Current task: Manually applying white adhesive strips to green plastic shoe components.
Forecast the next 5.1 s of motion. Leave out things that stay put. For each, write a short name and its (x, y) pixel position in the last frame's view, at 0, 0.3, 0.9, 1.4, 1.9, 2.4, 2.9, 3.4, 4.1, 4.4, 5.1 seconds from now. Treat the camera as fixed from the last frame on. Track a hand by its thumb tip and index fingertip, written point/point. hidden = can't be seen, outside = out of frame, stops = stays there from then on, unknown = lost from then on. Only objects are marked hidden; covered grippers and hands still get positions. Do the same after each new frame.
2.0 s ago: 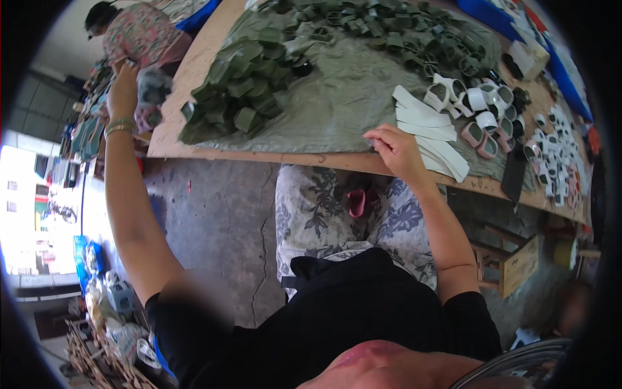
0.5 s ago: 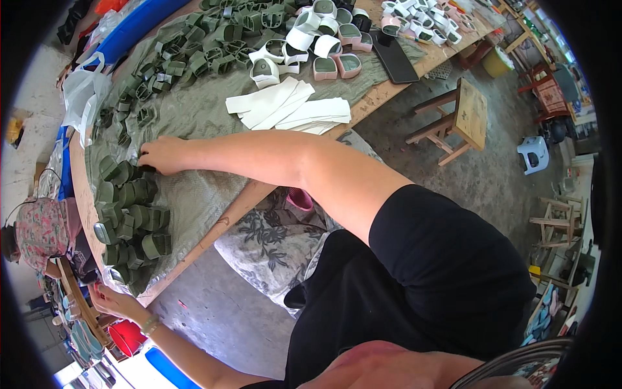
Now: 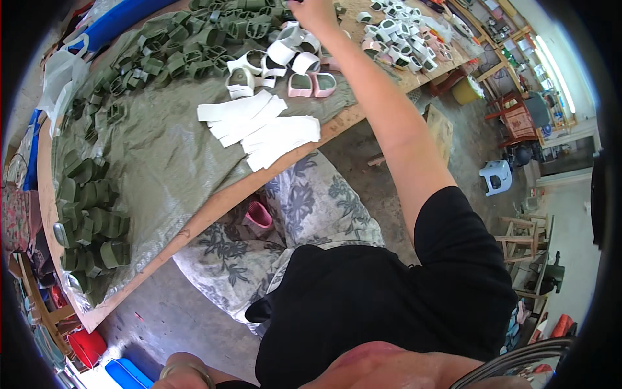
green plastic heel block: hidden hidden hidden hidden hidden hidden hidden hidden (126, 69) (160, 114) (223, 211)
pink and white adhesive strip: (255, 121) (255, 121) (255, 121) (255, 121) (240, 123) (228, 138) (241, 194) (268, 195) (269, 199) (274, 184) (271, 164)
left hand: outside/(147, 376) outside/(167, 370) (219, 387)/(196, 370) (261, 208)/(253, 197) (254, 166)/(246, 150) (233, 159)/(225, 148) (163, 115)/(163, 108) (138, 74)/(133, 69) (132, 65)/(124, 63) (148, 127)/(150, 111) (184, 221)/(214, 192)
right hand: (283, 1)/outside (292, 9)/(294, 3) (276, 93)/(268, 86) (267, 111)/(255, 106) (259, 113)/(245, 108) (238, 139)/(237, 136) (249, 197)/(242, 190) (253, 201)/(241, 194) (252, 203)/(242, 196) (252, 182)/(237, 174) (248, 184)/(237, 182)

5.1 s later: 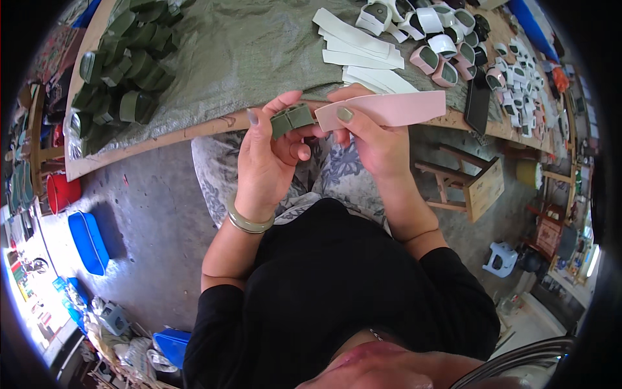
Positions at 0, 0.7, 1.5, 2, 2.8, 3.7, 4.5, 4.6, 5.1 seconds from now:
green plastic heel block: (292, 121) (302, 123) (303, 124) (334, 138) (327, 120) (326, 149) (331, 181) (332, 183) (308, 133)
pink and white adhesive strip: (381, 109) (373, 116) (383, 130) (376, 103) (381, 111) (354, 147) (354, 180) (354, 182) (315, 123)
left hand: (243, 106)/(292, 97) (268, 112)/(308, 102) (325, 129)/(311, 102) (351, 157)/(315, 113) (337, 158)/(300, 99) (351, 191)/(330, 108) (361, 186)/(338, 154) (360, 189)/(339, 155) (326, 162)/(339, 134)
right hand: (344, 112)/(330, 101) (339, 118)/(330, 100) (341, 128)/(333, 114) (371, 115)/(358, 110) (356, 126)/(352, 111) (356, 148)/(353, 138) (350, 149)/(343, 143) (349, 152)/(341, 146) (331, 168)/(331, 155)

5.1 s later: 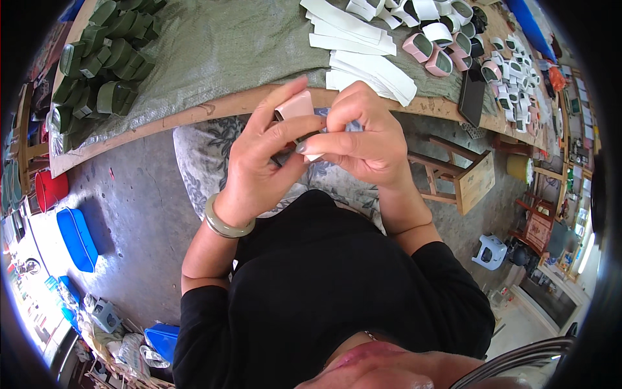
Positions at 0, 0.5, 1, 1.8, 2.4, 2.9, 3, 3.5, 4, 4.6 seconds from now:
green plastic heel block: (290, 119) (292, 127) (294, 132) (298, 144) (306, 171) (292, 125) (290, 124) (289, 128) (294, 136) (290, 143)
pink and white adhesive strip: (296, 107) (298, 121) (301, 136) (319, 148) (328, 169) (297, 119) (296, 120) (296, 124) (302, 132) (299, 140)
left hand: (310, 149)/(323, 119) (309, 143)/(299, 103) (322, 148)/(310, 108) (337, 155)/(310, 125) (335, 173)/(319, 143) (315, 144)/(291, 98) (315, 142)/(292, 101) (312, 147)/(296, 105) (315, 155)/(301, 115) (315, 161)/(298, 126)
right hand: (314, 155)/(313, 142) (304, 141)/(325, 115) (316, 137)/(314, 129) (338, 131)/(340, 123) (326, 142)/(326, 136) (308, 148)/(318, 121) (308, 142)/(320, 117) (311, 153)/(320, 135) (311, 155)/(322, 139) (312, 155)/(330, 135)

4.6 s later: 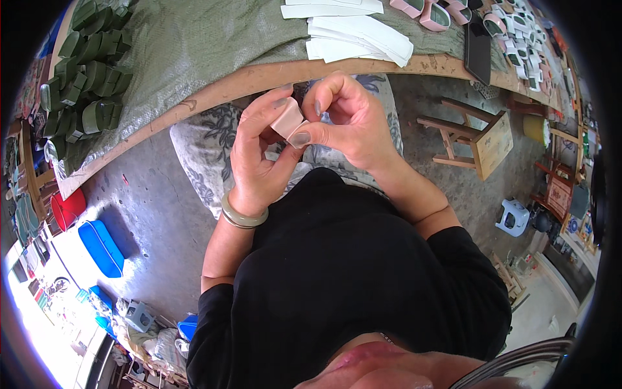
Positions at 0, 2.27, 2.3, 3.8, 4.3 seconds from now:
green plastic heel block: (289, 122) (458, 28) stops
pink and white adhesive strip: (289, 120) (458, 28) stops
black smartphone: (477, 53) (480, 38) (477, 35) outside outside
left hand: (309, 139)/(281, 106) (257, 32)/(247, 11) (257, 31)/(246, 11) (254, 35)/(243, 14) outside
right hand: (300, 135)/(318, 110) (467, 43)/(485, 41) (460, 38)/(480, 37) (490, 6)/outside outside

